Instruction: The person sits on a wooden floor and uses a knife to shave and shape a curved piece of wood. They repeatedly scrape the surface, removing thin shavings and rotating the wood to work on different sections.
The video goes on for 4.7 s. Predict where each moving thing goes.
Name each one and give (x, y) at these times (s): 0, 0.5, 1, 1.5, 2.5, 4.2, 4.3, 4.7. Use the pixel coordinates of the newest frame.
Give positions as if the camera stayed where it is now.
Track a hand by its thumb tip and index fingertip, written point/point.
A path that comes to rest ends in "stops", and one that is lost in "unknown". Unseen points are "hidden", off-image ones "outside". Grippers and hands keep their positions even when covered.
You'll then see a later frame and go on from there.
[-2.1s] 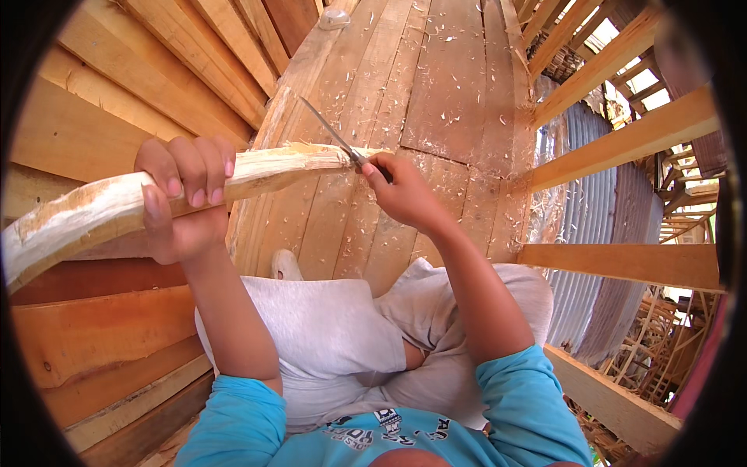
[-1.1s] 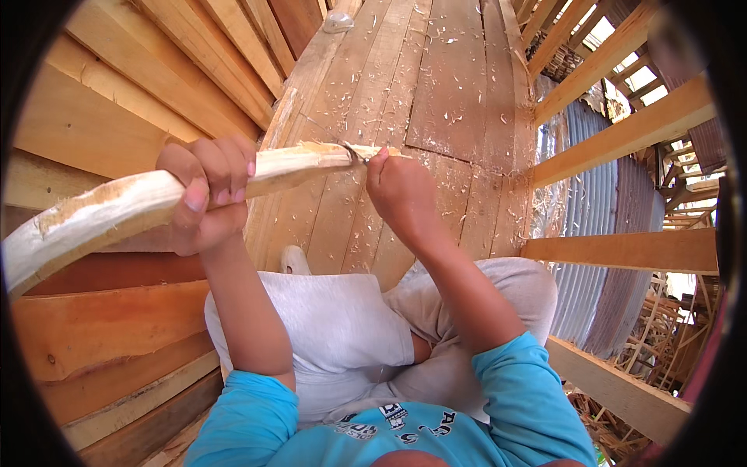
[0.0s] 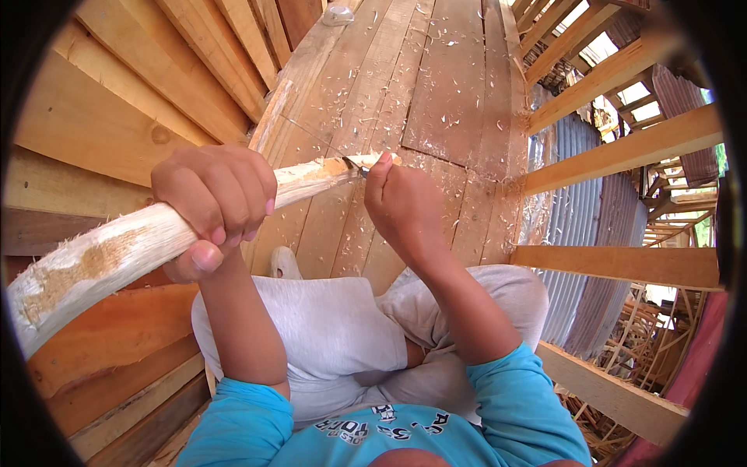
curved piece of pale wood: (210, 212) (216, 203) (214, 180) (213, 206) (210, 221) (181, 186) (184, 182) (183, 171)
knife with dark handle: (365, 172) (389, 162) (376, 163) (367, 149) (379, 175) (357, 167) (368, 161) (372, 159)
left hand: (218, 249)/(206, 226) (216, 246)/(203, 227) (206, 207)/(195, 196) (229, 236)/(216, 225) (231, 255)/(212, 244) (200, 164)/(189, 147) (202, 163)/(191, 146) (194, 142)/(183, 134)

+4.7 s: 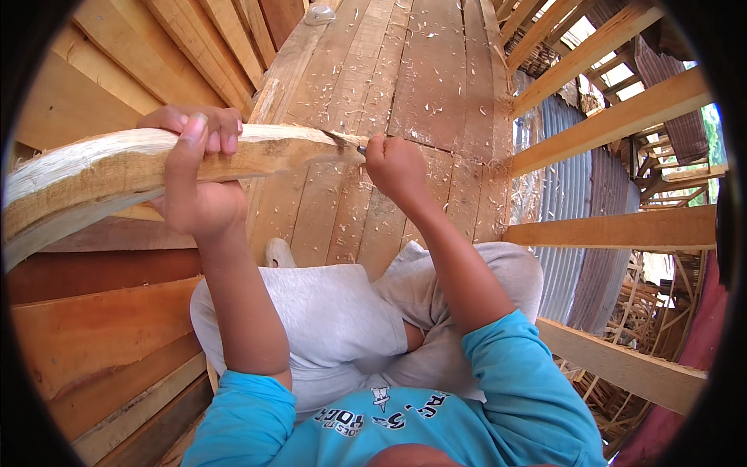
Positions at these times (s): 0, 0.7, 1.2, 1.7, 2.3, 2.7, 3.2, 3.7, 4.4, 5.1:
curved piece of pale wood: (181, 155) (148, 182) (142, 187) (156, 174) (139, 154) (220, 38) (215, 16) (207, 5) (236, 43) (141, 159)
knife with dark handle: (356, 147) (437, 131) (435, 150) (435, 150) (435, 150) (435, 150) (435, 150) (435, 150) (435, 150) (435, 144)
left hand: (191, 128)/(180, 122) (112, 200)/(106, 194) (156, 169)/(144, 150) (170, 157)/(169, 140) (181, 105)/(170, 112) (262, 42)/(251, 32) (245, 24)/(209, 22) (261, 20)/(229, 17) (279, 35)/(244, 19) (144, 141)/(137, 130)
right hand: (377, 135)/(380, 164) (418, 147)/(431, 129) (356, 188)/(352, 165) (362, 186)/(360, 158) (356, 194)/(357, 194) (355, 190)/(354, 189) (446, 44)/(449, 32) unknown

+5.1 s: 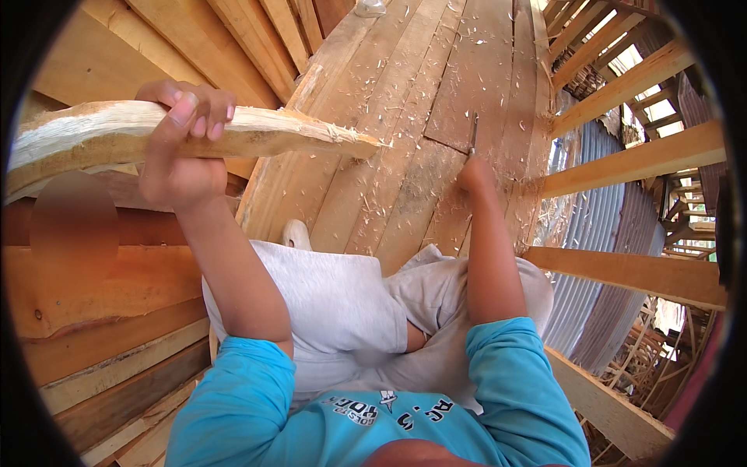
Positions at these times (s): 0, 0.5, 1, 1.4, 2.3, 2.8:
curved piece of pale wood: (175, 128) (174, 131) (155, 113) (148, 117) outside outside
knife with dark handle: (472, 152) (399, 130) (385, 136) (388, 149) (394, 116) (385, 128)
left hand: (179, 112)/(174, 100) (197, 116)/(189, 102) (198, 108)/(204, 92) (225, 95)/(231, 103) outside outside
right hand: (466, 173)/(472, 165) (404, 146)/(412, 152) (382, 149)/(388, 151) (381, 158)/(388, 157) (409, 116)/(394, 134) (390, 115)/(379, 135)

